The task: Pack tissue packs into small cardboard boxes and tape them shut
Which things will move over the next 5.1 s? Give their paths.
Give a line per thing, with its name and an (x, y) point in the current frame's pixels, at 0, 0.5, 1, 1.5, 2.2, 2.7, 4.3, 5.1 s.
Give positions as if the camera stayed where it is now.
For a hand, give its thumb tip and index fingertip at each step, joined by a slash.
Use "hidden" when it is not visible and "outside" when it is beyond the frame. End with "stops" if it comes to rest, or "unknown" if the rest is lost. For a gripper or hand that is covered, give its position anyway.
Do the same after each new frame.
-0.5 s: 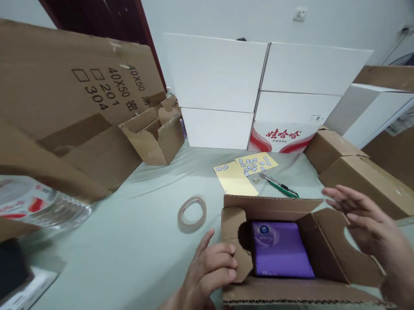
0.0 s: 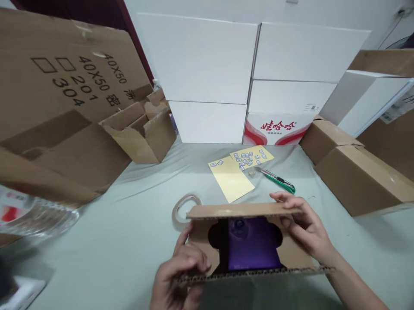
small brown cardboard box: (252, 243) (251, 241) (244, 248) (244, 250) (231, 258) (226, 263) (243, 233) (242, 240)
roll of clear tape: (186, 211) (186, 211) (186, 211) (186, 211) (186, 211) (186, 211) (186, 211) (165, 204)
left hand: (196, 278)/(195, 263) (197, 251)/(210, 236) (194, 263)/(218, 242) (196, 264)/(217, 240) (187, 293)/(193, 242) (173, 280)/(174, 239) (205, 244)/(191, 210) (163, 211)/(169, 212)
right hand: (285, 218)/(282, 209) (290, 220)/(283, 226) (263, 186)/(263, 187) (255, 188)/(256, 189) (290, 234)/(284, 221) (290, 270)/(286, 249) (251, 147)/(254, 148) unknown

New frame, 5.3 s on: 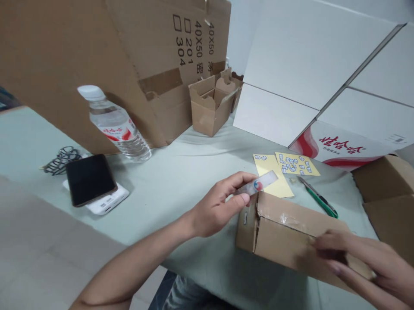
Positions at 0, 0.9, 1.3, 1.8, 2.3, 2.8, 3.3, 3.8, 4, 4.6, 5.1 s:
small brown cardboard box: (298, 237) (289, 238) (293, 236) (300, 240) (304, 228) (300, 223) (297, 232) (296, 244) (302, 247) (381, 293) (408, 309)
roll of clear tape: (256, 185) (227, 191) (227, 191) (227, 191) (227, 191) (227, 191) (228, 191) (279, 199) (305, 218) (341, 261) (348, 280)
left hand: (253, 197)/(263, 188) (240, 212)/(240, 207) (244, 216)/(238, 220) (231, 200)/(229, 205) (291, 159)/(292, 152) (294, 149)/(293, 144) (227, 203)/(225, 204) (274, 238)/(269, 228) (314, 256)/(301, 248) (343, 278)/(326, 282) (355, 304)/(336, 295)
right hand: (330, 268)/(319, 250) (287, 260)/(281, 209) (285, 262)/(280, 211) (283, 268)/(278, 210) (295, 234)/(277, 215) (296, 234)/(279, 209) (296, 275)/(298, 204) (303, 247)/(294, 220) (314, 250)/(303, 221) (388, 269)/(392, 256) (399, 292)/(400, 285)

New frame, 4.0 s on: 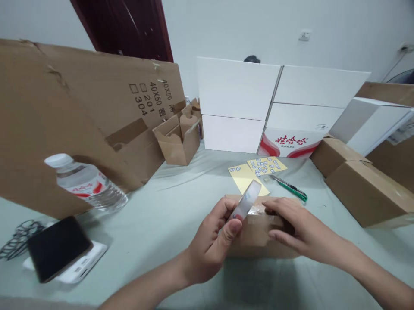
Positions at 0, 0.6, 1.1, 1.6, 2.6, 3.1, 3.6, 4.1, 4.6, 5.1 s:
small brown cardboard box: (262, 228) (279, 230) stops
roll of clear tape: (246, 203) (278, 224) (279, 234) (276, 221) (286, 238) (292, 243) (287, 240) (274, 222) (264, 233) (264, 234)
left hand: (240, 223)/(244, 225) (268, 232)/(270, 243) (274, 245)/(272, 248) (258, 230)/(265, 248) (281, 256)/(292, 255) (293, 252)/(290, 264) (308, 257)/(302, 263) (273, 256)/(282, 226) (289, 267)/(278, 274) (300, 269)/(281, 273)
right hand: (272, 228)/(262, 209) (301, 217)/(292, 207) (301, 227)/(289, 220) (296, 220)/(291, 219) (305, 232)/(298, 227) (308, 249)/(302, 238) (320, 249)/(310, 212) (299, 234)/(290, 214) (306, 227)/(293, 211) (294, 221)/(293, 228)

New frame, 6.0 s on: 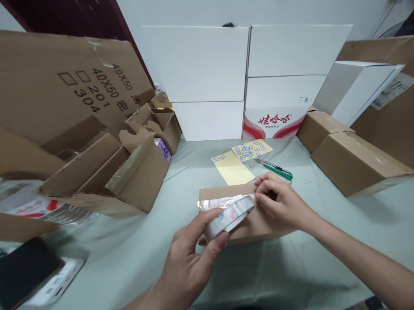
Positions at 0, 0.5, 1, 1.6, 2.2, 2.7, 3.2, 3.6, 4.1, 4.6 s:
small brown cardboard box: (246, 214) (246, 215) (244, 223) (244, 214) (248, 214) stops
roll of clear tape: (230, 217) (226, 206) (235, 202) (216, 213) (217, 210) (213, 214) (210, 210) (182, 202) (182, 208) (182, 208)
green utility knife: (274, 169) (274, 169) (274, 169) (274, 169) (272, 167) (279, 212) (270, 228) (273, 173) (262, 178) (262, 178)
left hand: (222, 230)/(227, 220) (231, 204)/(231, 187) (235, 202)/(236, 194) (214, 219)/(212, 219) (205, 222)/(210, 224) (201, 229)/(201, 227) (190, 224)/(198, 224) (171, 192)/(176, 199) (187, 208)/(187, 189) (204, 220)/(195, 197)
right hand: (258, 196)/(260, 203) (258, 199)/(261, 205) (250, 210)/(244, 204) (261, 260)/(244, 203) (276, 171)/(277, 168) (292, 223)/(284, 209) (288, 241)/(277, 223) (279, 177)/(279, 175) (271, 208)/(257, 187) (310, 228)/(293, 186)

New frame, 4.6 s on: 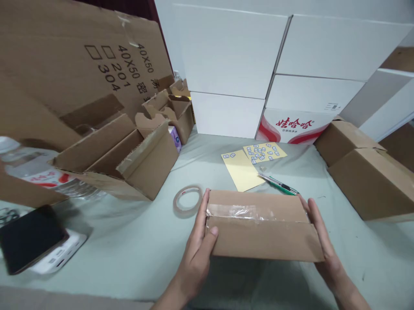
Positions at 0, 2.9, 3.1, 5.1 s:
green utility knife: (279, 184) (279, 187) (278, 182) (284, 168)
small brown cardboard box: (121, 160) (121, 160) (116, 158) (257, 212)
purple tissue pack: (175, 137) (175, 137) (175, 137) (164, 139)
left hand: (213, 221)/(204, 194) (125, 175)/(109, 164) (122, 175)/(113, 185) (179, 143)/(154, 132)
right hand: (335, 254)/(312, 199) (285, 195)/(284, 187) (285, 191)/(284, 185) unknown

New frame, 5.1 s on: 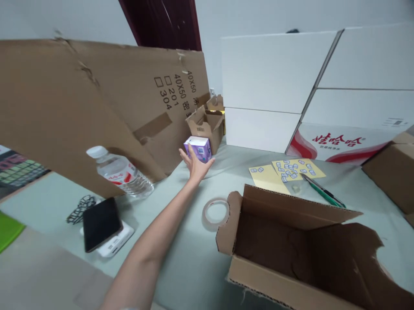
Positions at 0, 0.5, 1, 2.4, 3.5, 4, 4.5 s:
small brown cardboard box: (304, 250) (304, 250) (304, 250) (303, 242) (285, 251) (280, 249) (287, 251)
purple tissue pack: (199, 150) (196, 138) (324, 195) hidden hidden hidden hidden
left hand: (213, 155)/(193, 144) (204, 141)/(175, 130) unknown

